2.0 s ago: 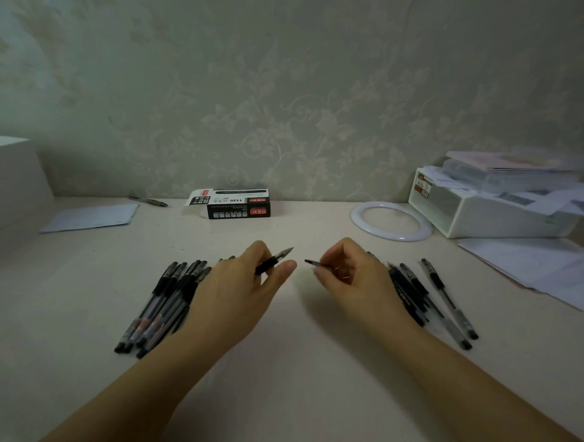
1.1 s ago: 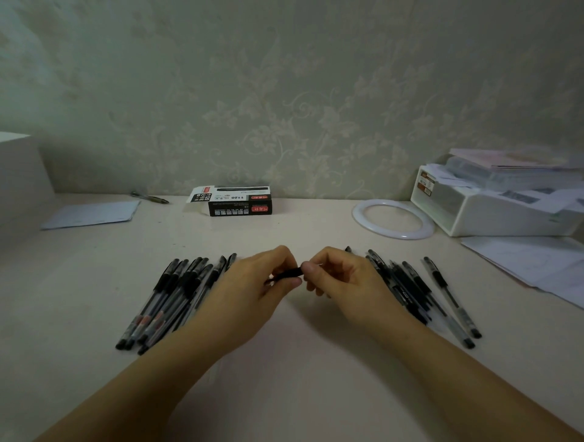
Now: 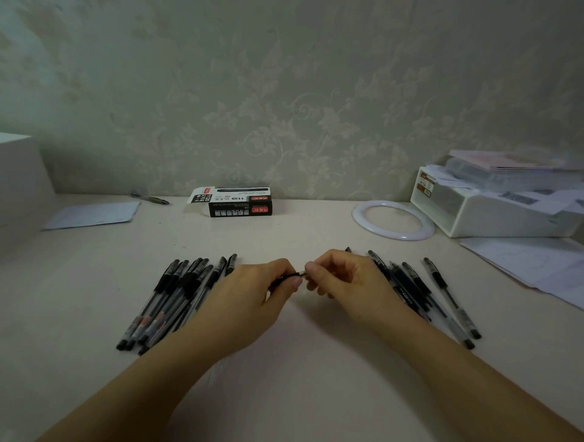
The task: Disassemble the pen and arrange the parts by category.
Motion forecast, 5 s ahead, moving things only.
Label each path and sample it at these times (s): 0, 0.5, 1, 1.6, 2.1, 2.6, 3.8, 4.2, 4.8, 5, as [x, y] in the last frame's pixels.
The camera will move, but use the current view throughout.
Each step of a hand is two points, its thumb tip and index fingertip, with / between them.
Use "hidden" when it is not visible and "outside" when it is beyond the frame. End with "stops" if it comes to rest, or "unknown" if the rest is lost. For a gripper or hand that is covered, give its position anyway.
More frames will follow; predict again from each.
clear pen barrel with black grip: [281, 279] [281, 279] [282, 280] [289, 274] [289, 274] [276, 282] [236, 271] [246, 271] [288, 250] [294, 254]
silver pen tip cone: [304, 273] [304, 275] [306, 271] [316, 281] [323, 288] hidden [324, 293] stops
thin pen refill: hidden hidden hidden [307, 269] [309, 269] [315, 261] [403, 329] [413, 333] [432, 341] [432, 341]
black ink refill: hidden hidden hidden hidden hidden hidden [223, 339] [247, 311] [286, 266] [299, 261]
left hand: [299, 278]/[299, 289] [299, 278]/[297, 290] [301, 279]/[308, 267] [295, 272]/[310, 264] [294, 271]/[313, 261] [295, 269]/[319, 251] [244, 279]/[231, 279] [245, 267]/[237, 266] [296, 256]/[291, 254] [303, 261]/[300, 258]
right hand: [305, 264]/[303, 274] [304, 272]/[301, 275] [308, 261]/[305, 270] [325, 277]/[324, 278] [317, 286]/[317, 283] [306, 265]/[294, 269] [363, 260]/[366, 259] [336, 262]/[334, 259] [277, 293]/[276, 287] [285, 290]/[280, 295]

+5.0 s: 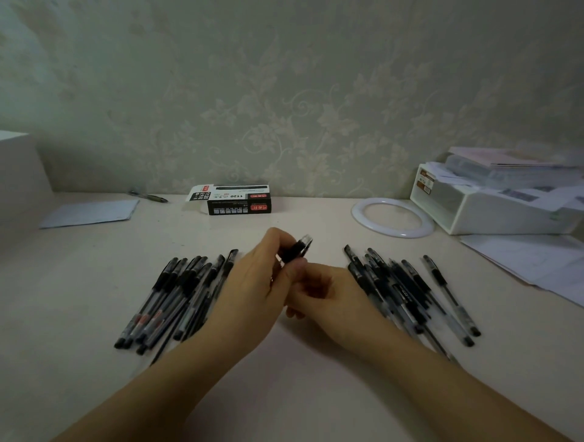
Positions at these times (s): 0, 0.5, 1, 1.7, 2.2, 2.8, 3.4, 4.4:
clear pen barrel with black grip: [293, 252] [276, 272] [275, 273] [270, 258] [279, 281] [284, 281] [285, 281] [279, 275]
silver pen tip cone: [324, 291] [324, 291] [324, 291] [320, 276] [317, 265] [305, 274] [308, 276] [305, 269]
black ink refill: [298, 259] [342, 243] [339, 243] [289, 236] [305, 271] hidden hidden hidden
left hand: [302, 259]/[299, 256] [296, 264]/[301, 267] [295, 264]/[301, 268] [283, 249]/[295, 237] [300, 276]/[308, 273] [305, 279]/[303, 275] [303, 279]/[307, 281] [295, 275]/[297, 276]
right hand: [284, 288]/[278, 293] [334, 244]/[329, 248] [328, 243]/[322, 248] [308, 276]/[322, 265] [317, 262]/[317, 263] [307, 267]/[307, 274] [308, 260]/[315, 290] [316, 263]/[309, 261]

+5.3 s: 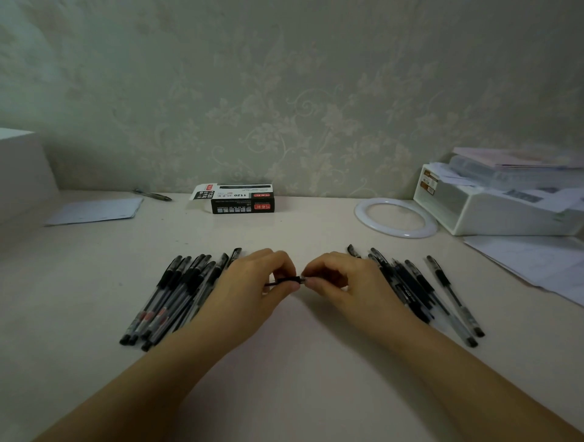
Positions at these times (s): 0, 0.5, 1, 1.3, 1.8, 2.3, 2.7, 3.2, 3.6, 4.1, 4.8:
clear pen barrel with black grip: [281, 281] [283, 279] [281, 279] [256, 252] [211, 265] hidden hidden hidden hidden hidden hidden
clear pen cap with black clip: [309, 280] [309, 277] [308, 276] [273, 242] [217, 259] hidden hidden hidden hidden hidden hidden
clear pen barrel with black grip: hidden hidden hidden hidden [379, 305] [364, 312] [285, 285] [283, 278] [270, 265] [279, 273] [285, 276]
clear pen cap with black clip: hidden hidden hidden hidden [355, 270] [337, 262] [326, 264] [316, 266] [324, 248] [313, 290] [315, 285]
silver pen tip cone: hidden hidden hidden hidden hidden hidden hidden hidden [292, 251] [301, 264] [306, 271]
left hand: [300, 281]/[295, 281] [300, 281]/[297, 283] [298, 278]/[296, 280] [262, 248]/[258, 248] [208, 262]/[204, 263] [263, 252]/[257, 248] [315, 276]/[309, 284] [306, 274]/[283, 293] [301, 260]/[258, 285] [292, 270]/[281, 274] [307, 277]/[301, 282]
right hand: [305, 279]/[302, 278] [307, 279]/[301, 279] [305, 278]/[299, 276] [322, 265]/[325, 256] [351, 268]/[366, 269] [336, 267]/[347, 274] [304, 263]/[304, 276] [303, 264]/[305, 273] [320, 246]/[321, 253] [311, 288]/[316, 281] [306, 271]/[306, 272]

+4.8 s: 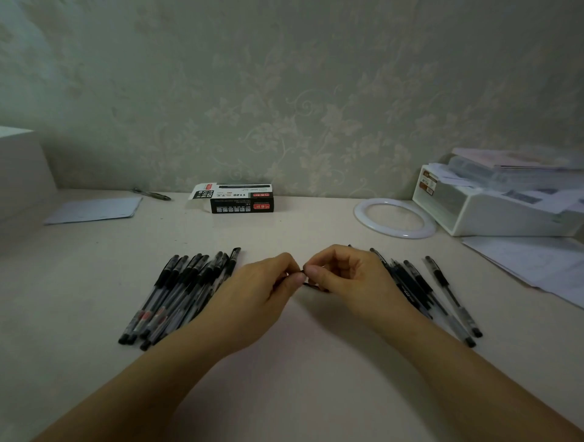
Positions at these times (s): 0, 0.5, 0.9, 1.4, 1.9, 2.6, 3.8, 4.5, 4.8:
clear pen barrel with black grip: [284, 276] [287, 279] [284, 280] [286, 280] [293, 269] [288, 273] [285, 269] [229, 266] [223, 278]
silver pen tip cone: [305, 271] [309, 275] [309, 274] [309, 274] [321, 257] [331, 276] [334, 281] stops
thin pen refill: hidden hidden hidden hidden [306, 264] [301, 269] [371, 247] [438, 343] hidden
left hand: [306, 277]/[300, 282] [304, 278]/[297, 280] [302, 274]/[299, 282] [307, 279]/[303, 279] [296, 269]/[311, 264] [290, 271]/[307, 264] [291, 268]/[302, 253] [244, 270]/[230, 268] [242, 291]/[218, 284]
right hand: [305, 271]/[305, 272] [308, 266]/[307, 275] [308, 264]/[309, 274] [306, 269]/[305, 276] [320, 257]/[317, 255] [335, 272]/[328, 274] [386, 224]/[376, 229] [386, 253]/[389, 255] [357, 249]/[357, 252]

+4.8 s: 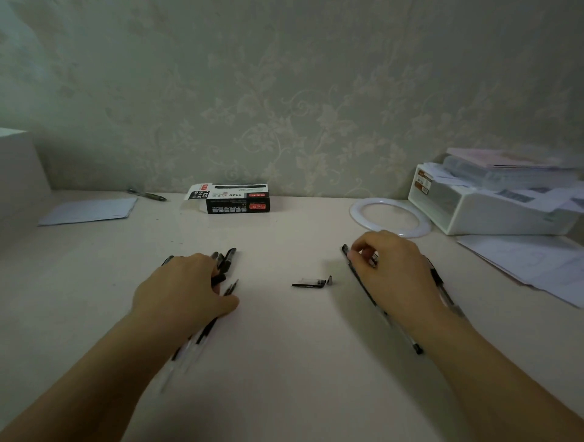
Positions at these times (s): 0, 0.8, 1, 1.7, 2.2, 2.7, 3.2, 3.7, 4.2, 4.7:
clear pen barrel with black grip: [218, 279] [239, 265] [281, 267] [277, 275] [275, 278] [276, 278] [277, 284] [280, 287] [283, 283] [282, 280]
silver pen tip cone: [329, 281] [329, 281] [329, 281] [329, 281] [329, 279] [328, 278] [308, 270] [306, 280] [308, 280] [304, 276]
black ink refill: [210, 326] [245, 256] [299, 260] [338, 247] [303, 262] [298, 268] [300, 274] hidden hidden hidden
left hand: [237, 292]/[213, 284] [242, 258]/[233, 268] [297, 268]/[292, 276] [294, 268]/[304, 264] [295, 268]/[301, 264] [293, 271]/[306, 264] [298, 276]/[309, 273] [300, 281]/[310, 280] [302, 283]/[306, 281] [299, 279]/[303, 276]
right hand: [352, 248]/[352, 252] [324, 263]/[323, 266] [301, 262]/[297, 272] [359, 231]/[346, 243] [300, 266]/[301, 272] [331, 276]/[327, 279] [310, 270]/[305, 268] [305, 267]/[310, 291] [307, 263]/[312, 292] [303, 266]/[304, 281]

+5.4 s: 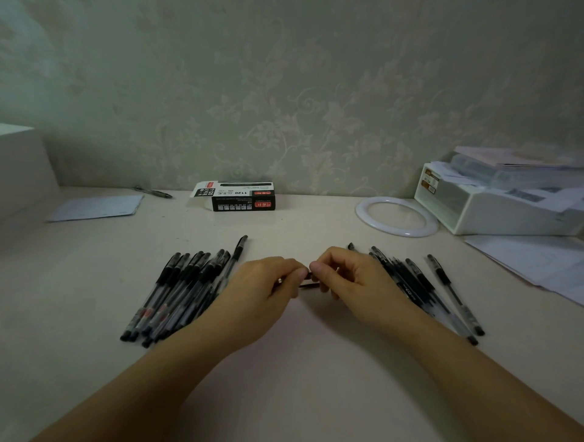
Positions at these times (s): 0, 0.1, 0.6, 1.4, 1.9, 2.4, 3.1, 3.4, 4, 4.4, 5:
clear pen barrel with black grip: [282, 282] [282, 278] [288, 275] [278, 281] [281, 275] [282, 277] [285, 274] [240, 246] [207, 263] hidden hidden
clear pen cap with black clip: [311, 285] [311, 285] [311, 285] [317, 275] [313, 274] [315, 275] [316, 269] [260, 235] [216, 255] hidden hidden
silver pen tip cone: [309, 272] [311, 274] [311, 273] [300, 280] hidden hidden hidden hidden hidden hidden hidden
left hand: [307, 271]/[313, 285] [305, 273]/[312, 278] [306, 280]/[308, 275] [293, 278]/[297, 277] [298, 274]/[301, 273] [298, 276]/[301, 279] [300, 272]/[303, 273] [247, 242]/[246, 241] [209, 254]/[205, 254] [296, 277]/[298, 273] [277, 275]/[272, 276]
right hand: [310, 264]/[311, 281] [311, 264]/[314, 285] [311, 261]/[317, 290] [317, 270]/[313, 269] [311, 275]/[308, 271] [313, 277]/[309, 272] [312, 272]/[310, 266] [327, 259]/[324, 254] [334, 265]/[331, 260] [354, 268]/[370, 265] [363, 262]/[374, 265]

